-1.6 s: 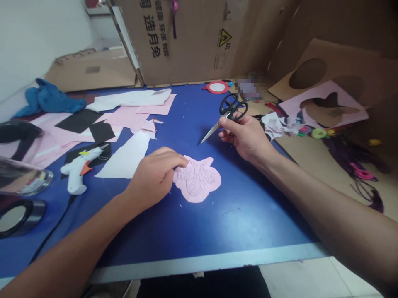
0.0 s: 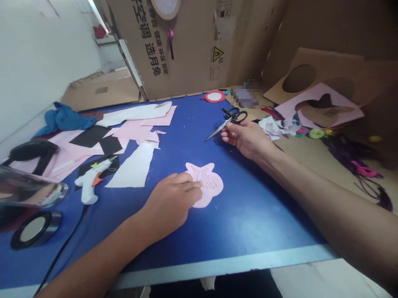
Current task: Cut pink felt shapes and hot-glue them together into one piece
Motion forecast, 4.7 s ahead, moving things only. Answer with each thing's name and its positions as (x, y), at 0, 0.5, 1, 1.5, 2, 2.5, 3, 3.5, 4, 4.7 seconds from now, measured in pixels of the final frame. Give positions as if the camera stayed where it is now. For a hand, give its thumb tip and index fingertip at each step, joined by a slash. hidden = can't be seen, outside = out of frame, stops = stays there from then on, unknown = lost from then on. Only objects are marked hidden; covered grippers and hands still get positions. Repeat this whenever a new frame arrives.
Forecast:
black-handled scissors: (228, 123) (210, 124) stops
pink flower-shaped outline offcut: (204, 185) (204, 185) (204, 185) (204, 185) (204, 185) (204, 185) (204, 185) (198, 198) stops
left hand: (181, 195)/(193, 203) (182, 195)/(196, 202) (183, 195)/(193, 203) (185, 195)/(195, 202) (187, 195)/(191, 204) (187, 195)/(191, 206) (190, 195)/(194, 204) (192, 195)/(199, 201) (187, 197)/(192, 206) (185, 197)/(192, 205)
right hand: (220, 124)/(228, 126) (211, 154)/(211, 150) (215, 170)/(212, 168) (207, 167)/(207, 166) (195, 168)/(199, 170) (195, 167)/(201, 172) (195, 172)/(189, 174) (189, 169)/(187, 168) (207, 165)/(202, 163) (205, 172)/(205, 169)

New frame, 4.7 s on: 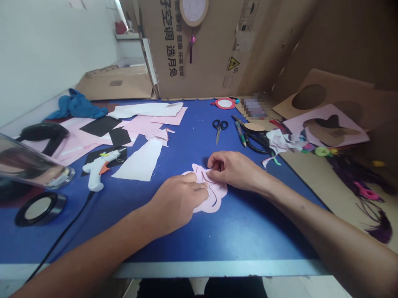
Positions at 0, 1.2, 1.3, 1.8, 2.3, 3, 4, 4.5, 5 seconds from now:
pink flower-shaped outline offcut: (208, 195) (198, 195) (196, 195) (186, 207) (185, 236) (180, 127) (178, 130) stops
left hand: (189, 196)/(195, 204) (186, 208)/(185, 213) (183, 208)/(182, 215) (193, 254)/(188, 231) (182, 276)/(187, 275) (166, 109)/(166, 117) (187, 184)/(198, 195) (102, 183)/(98, 179) (94, 191)/(86, 199)

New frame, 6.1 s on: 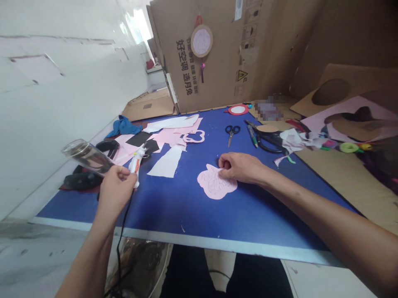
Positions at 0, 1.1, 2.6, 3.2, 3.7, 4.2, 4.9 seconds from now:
white hot glue gun: (136, 161) (182, 158) (169, 204) (169, 204) (164, 199) (159, 202) (159, 202)
black felt rectangle: (146, 151) (195, 148) (179, 194) (180, 193) (173, 189) stops
left hand: (135, 175)/(129, 175) (181, 169)/(175, 166) (159, 191)/(163, 186) (162, 188)/(166, 186) (156, 184)/(155, 189) (182, 173)/(193, 176) (200, 175)/(215, 184)

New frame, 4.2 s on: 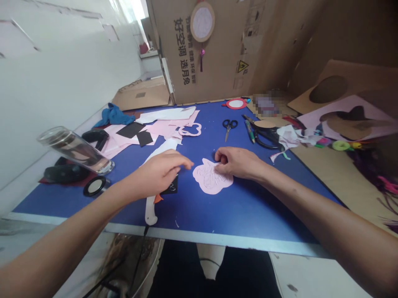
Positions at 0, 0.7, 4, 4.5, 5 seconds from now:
white hot glue gun: (152, 201) (152, 201) hidden hidden (312, 205)
left hand: (177, 167)/(188, 171) (196, 170)/(210, 179) (198, 170)/(204, 180) unknown

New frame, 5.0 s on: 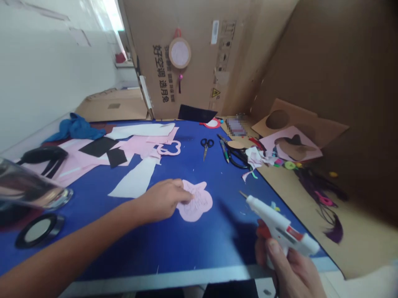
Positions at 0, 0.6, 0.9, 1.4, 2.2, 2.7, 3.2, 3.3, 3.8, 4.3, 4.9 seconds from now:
white hot glue gun: (280, 228) (251, 207) (250, 207) (253, 207) (239, 240) stops
left hand: (176, 199)/(188, 208) (179, 201)/(191, 206) (178, 201)/(191, 206) (177, 199)/(190, 206) (178, 201)/(189, 209) (177, 202)/(185, 211) (178, 202)/(188, 210) (179, 202)/(188, 210) (179, 202)/(187, 211) (178, 205)/(185, 212) (188, 205)/(186, 210)
right hand: (266, 238)/(257, 237) (241, 215)/(244, 206) (237, 214)/(253, 193) (245, 214)/(267, 195) (214, 209)/(217, 213) (213, 201)/(216, 208) (212, 199)/(215, 207) (212, 198)/(215, 206) (211, 203)/(215, 209) (206, 199)/(207, 202) (207, 195)/(208, 199)

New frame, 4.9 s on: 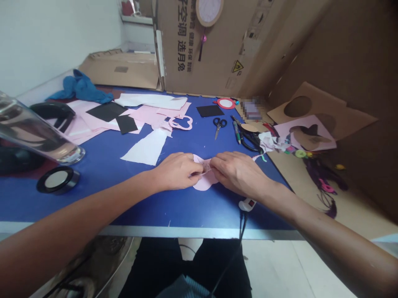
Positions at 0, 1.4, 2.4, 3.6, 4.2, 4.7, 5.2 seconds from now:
white hot glue gun: (247, 204) (265, 190) (231, 184) (231, 183) (234, 185) (256, 187) hidden
left hand: (196, 174)/(194, 179) (197, 173)/(200, 176) (198, 174)/(202, 176) (199, 174)/(202, 177) (198, 175)/(200, 178) stops
right hand: (216, 167)/(217, 171) (262, 208)/(272, 199) (225, 191)/(222, 188) (225, 192)/(221, 183) (226, 194)/(223, 184) (251, 192)/(242, 198) unknown

